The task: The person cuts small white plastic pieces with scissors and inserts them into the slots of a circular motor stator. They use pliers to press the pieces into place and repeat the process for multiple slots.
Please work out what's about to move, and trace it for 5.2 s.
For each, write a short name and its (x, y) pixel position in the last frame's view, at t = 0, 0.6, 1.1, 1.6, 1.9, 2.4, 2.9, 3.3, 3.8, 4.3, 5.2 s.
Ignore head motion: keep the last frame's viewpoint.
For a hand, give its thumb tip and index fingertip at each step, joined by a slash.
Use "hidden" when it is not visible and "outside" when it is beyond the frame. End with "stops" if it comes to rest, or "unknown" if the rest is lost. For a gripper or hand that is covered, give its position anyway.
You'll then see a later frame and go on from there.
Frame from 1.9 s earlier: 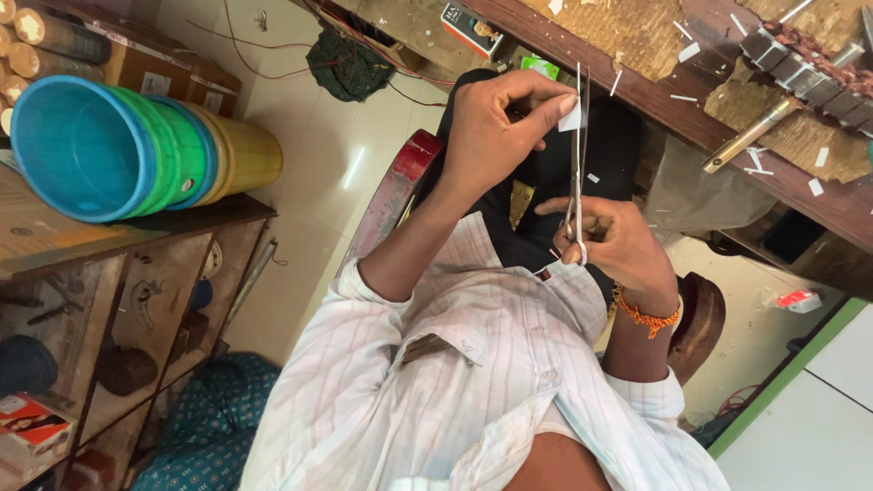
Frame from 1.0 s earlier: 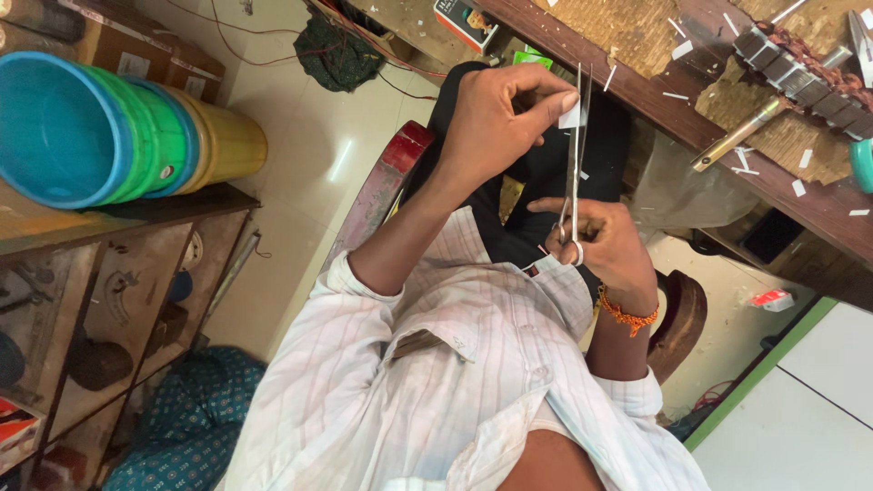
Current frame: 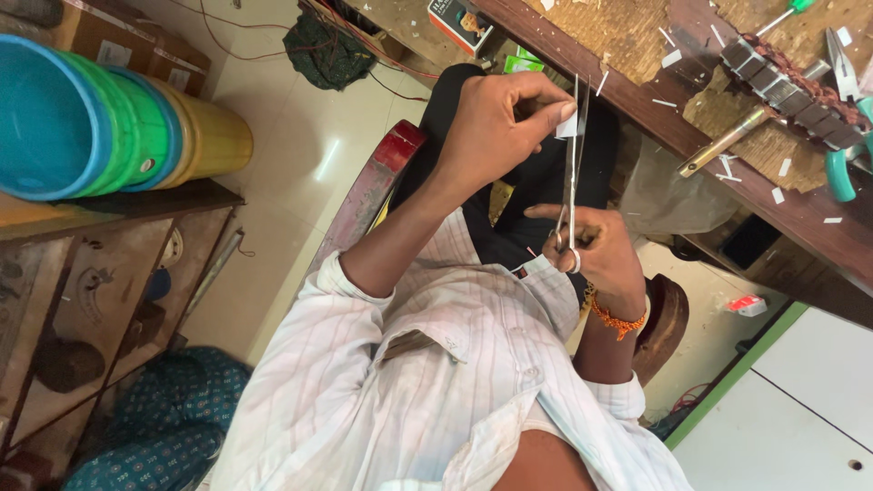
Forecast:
metal scissors: (573, 180) (574, 179) (577, 177) (658, 172) (627, 157) (580, 186) (580, 190) (578, 190) (651, 182) (631, 121) outside
small white plastic piece: (566, 124) (567, 124) (568, 124) (591, 103) (586, 118) (582, 126) (580, 134) (576, 133) (577, 163) (566, 184) (507, 186)
left hand: (568, 104)/(567, 106) (571, 104)/(567, 106) (574, 104)/(568, 108) (572, 101)/(575, 94) (576, 117)/(583, 91) (573, 120)/(576, 116) (572, 126)/(574, 124) (571, 123)/(574, 124) (571, 162)/(573, 153) (572, 189)/(570, 179) (489, 175)/(489, 169)
right hand: (562, 267)/(535, 216) (550, 258)/(542, 215) (550, 250)/(545, 219) (599, 243)/(580, 201) (561, 225)/(570, 188) (547, 265)/(548, 227) (550, 270)/(551, 241) (552, 264)/(554, 243) (616, 215)/(620, 183) (623, 50)/(627, 0) (524, 204)/(531, 187)

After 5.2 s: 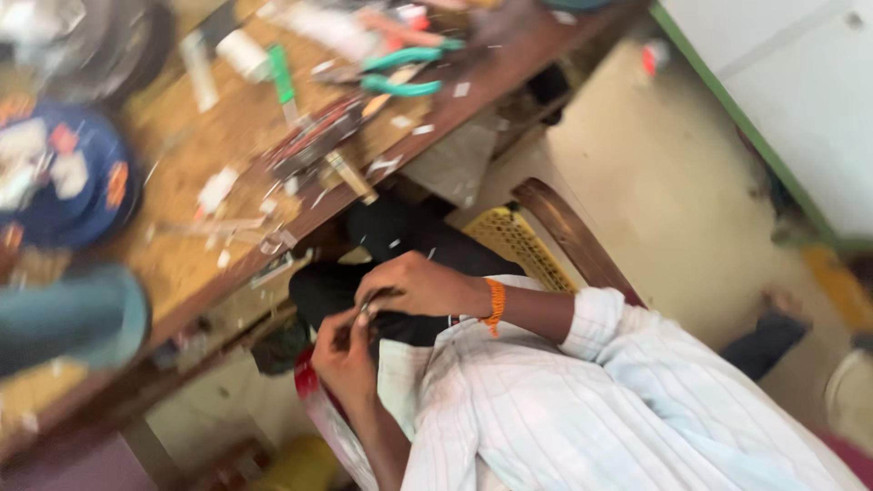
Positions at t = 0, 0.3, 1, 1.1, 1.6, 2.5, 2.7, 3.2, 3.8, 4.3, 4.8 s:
small white plastic piece: (366, 311) (348, 302) (360, 293) (362, 291) (371, 283) (368, 239) (365, 238) (375, 256) (386, 276) (369, 282) (359, 270)
left hand: (362, 313)/(358, 310) (342, 308)/(336, 304) (360, 306)/(362, 304) (369, 310)/(371, 308) (366, 294)/(360, 294) (371, 253)/(359, 249) (369, 259)/(355, 255) (351, 283)/(341, 282) (384, 277)/(387, 274) (366, 283)/(368, 285) (349, 281)/(342, 280)
right hand: (371, 314)/(360, 303) (359, 311)/(352, 298) (370, 312)/(382, 298) (374, 316)/(389, 301) (376, 276)/(371, 272) (376, 231)/(360, 216) (371, 234)/(357, 226) (370, 261)/(365, 254) (388, 279)/(382, 272) (371, 280)/(364, 274) (369, 265)/(364, 259)

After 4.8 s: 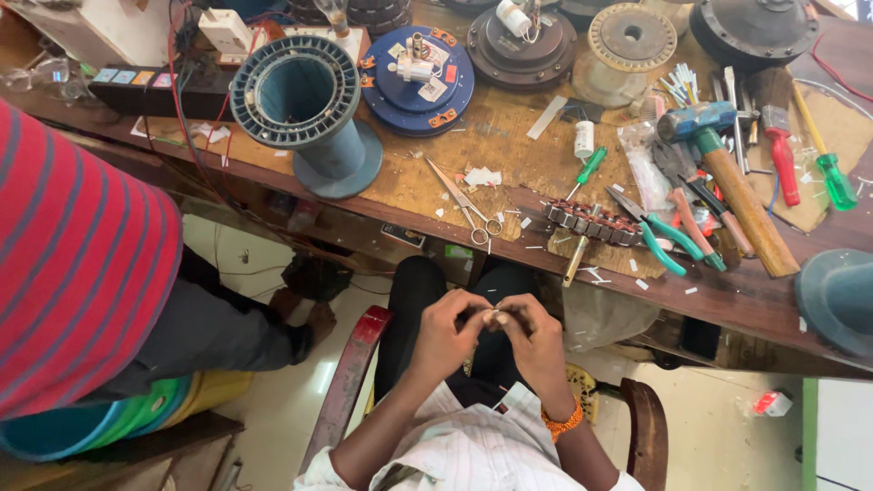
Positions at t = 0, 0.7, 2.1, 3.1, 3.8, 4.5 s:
small white plastic piece: (495, 314) (502, 344) (678, 293) (630, 236) (628, 234) (625, 246)
circular motor stator with shaft: (593, 224) (593, 224) (608, 223) (607, 234) (616, 232) (614, 241)
left hand: (488, 314)/(485, 309) (496, 349)/(499, 335) (607, 239)/(618, 186) (616, 248)/(632, 210) (626, 250)/(640, 210) (611, 256)/(619, 227)
right hand: (499, 317)/(500, 311) (506, 337)/(507, 339) (675, 288)/(690, 294) (647, 241)/(642, 235) (644, 243)/(643, 237) (642, 254)/(642, 241)

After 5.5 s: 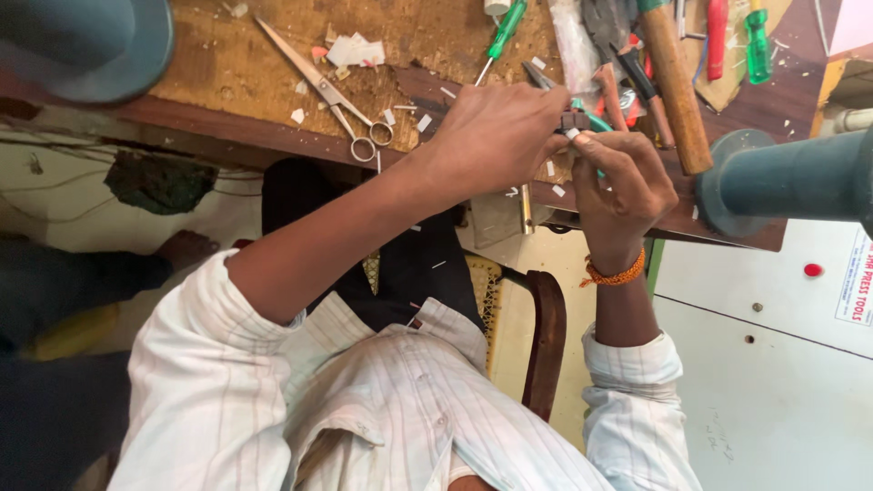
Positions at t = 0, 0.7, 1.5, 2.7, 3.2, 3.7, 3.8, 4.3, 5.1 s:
metal scissors: (327, 91) (327, 91) (327, 91) (327, 91) (327, 91) (327, 91) (327, 91) (329, 99) (456, 211)
small white plastic piece: (573, 134) (549, 148) (521, 165) (521, 175) hidden hidden hidden hidden hidden
circular motor stator with shaft: (567, 123) (567, 119) (521, 159) (512, 169) (510, 158) (529, 107) (515, 104) stops
left hand: (564, 147)/(544, 113) (543, 143)/(537, 106) (517, 175)/(516, 120) (524, 187)/(502, 155) (483, 169)/(501, 132) (507, 120)/(533, 66) (495, 134)/(496, 56) (311, 55)/(335, 27) (317, 158)/(318, 130)
right hand: (579, 146)/(582, 138) (575, 133)/(571, 125) (516, 169)/(536, 121) (537, 188)/(539, 141) (555, 169)/(571, 122) (599, 165)/(596, 152) (604, 175)/(603, 164) (362, 143)/(370, 111) (476, 249)/(473, 215)

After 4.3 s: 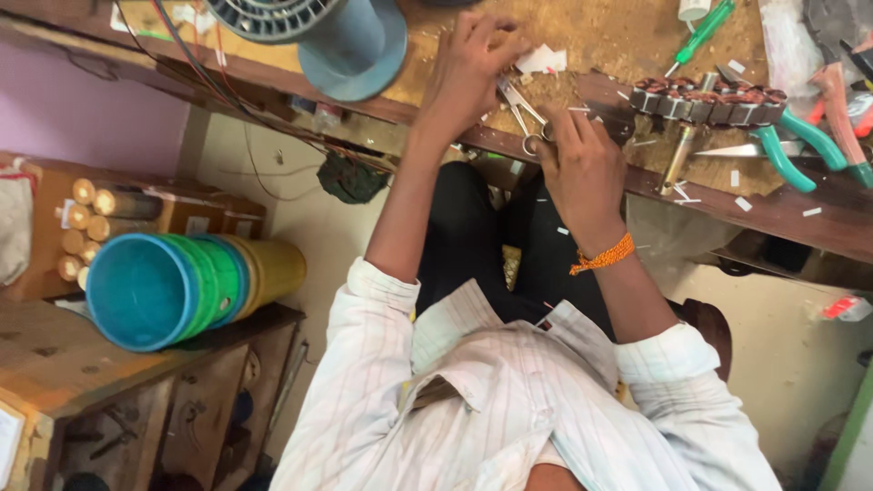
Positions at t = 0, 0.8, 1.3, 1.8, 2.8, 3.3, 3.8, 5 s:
metal scissors: (516, 101) (618, 217) (601, 198) (586, 213) (524, 216) (529, 210) (518, 225) (537, 233)
small white plastic piece: hidden (499, 143) (533, 236) hidden hidden hidden hidden (496, 177)
left hand: (503, 67)/(529, 42) (490, 155)/(496, 131) (533, 243)/(529, 226) (549, 235)/(547, 229) (208, 64)/(200, 44) outside outside (491, 173)/(496, 167)
right hand: (535, 142)/(549, 113) (631, 262)/(632, 227) (546, 234)/(551, 216) (541, 237)/(551, 230) (517, 254)/(514, 237) (522, 251)/(520, 229) (522, 265)/(518, 243) (521, 292)/(524, 238)

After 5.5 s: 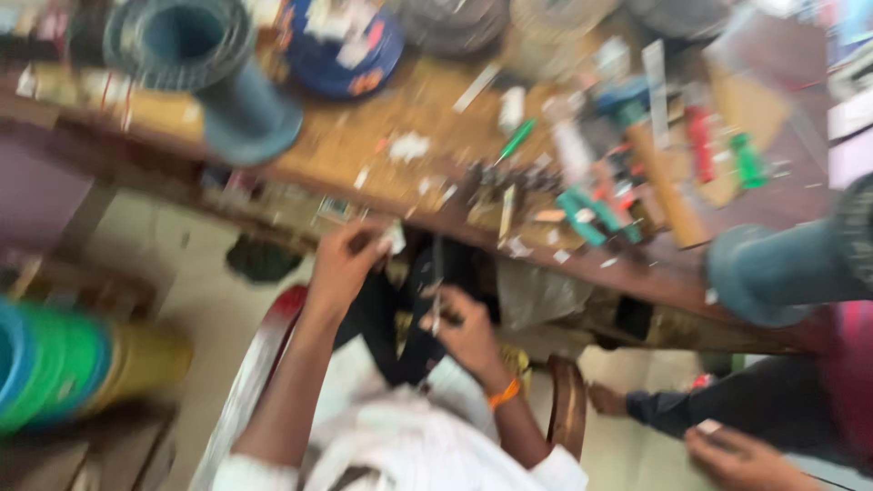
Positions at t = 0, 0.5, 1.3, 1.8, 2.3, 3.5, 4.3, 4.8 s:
metal scissors: (438, 284) (442, 309) (435, 314) (432, 313) (430, 312) (426, 300) (471, 297) (466, 293)
small white plastic piece: (394, 240) (426, 262) (413, 272) (410, 271) (409, 273) (392, 260) (420, 309) (413, 316)
left hand: (391, 242)/(391, 226) (426, 254)/(424, 251) (411, 262)/(408, 260) (408, 262)/(405, 260) (406, 262)/(402, 262) (381, 254)/(383, 253) (421, 314)/(427, 308) (419, 322)/(417, 319)
right hand: (423, 323)/(428, 297) (447, 378)/(416, 338) (438, 386)/(422, 351) (436, 386)/(418, 354) (433, 385)/(417, 353) (419, 364)/(410, 352) (429, 320)/(434, 299) (425, 322)/(432, 309)

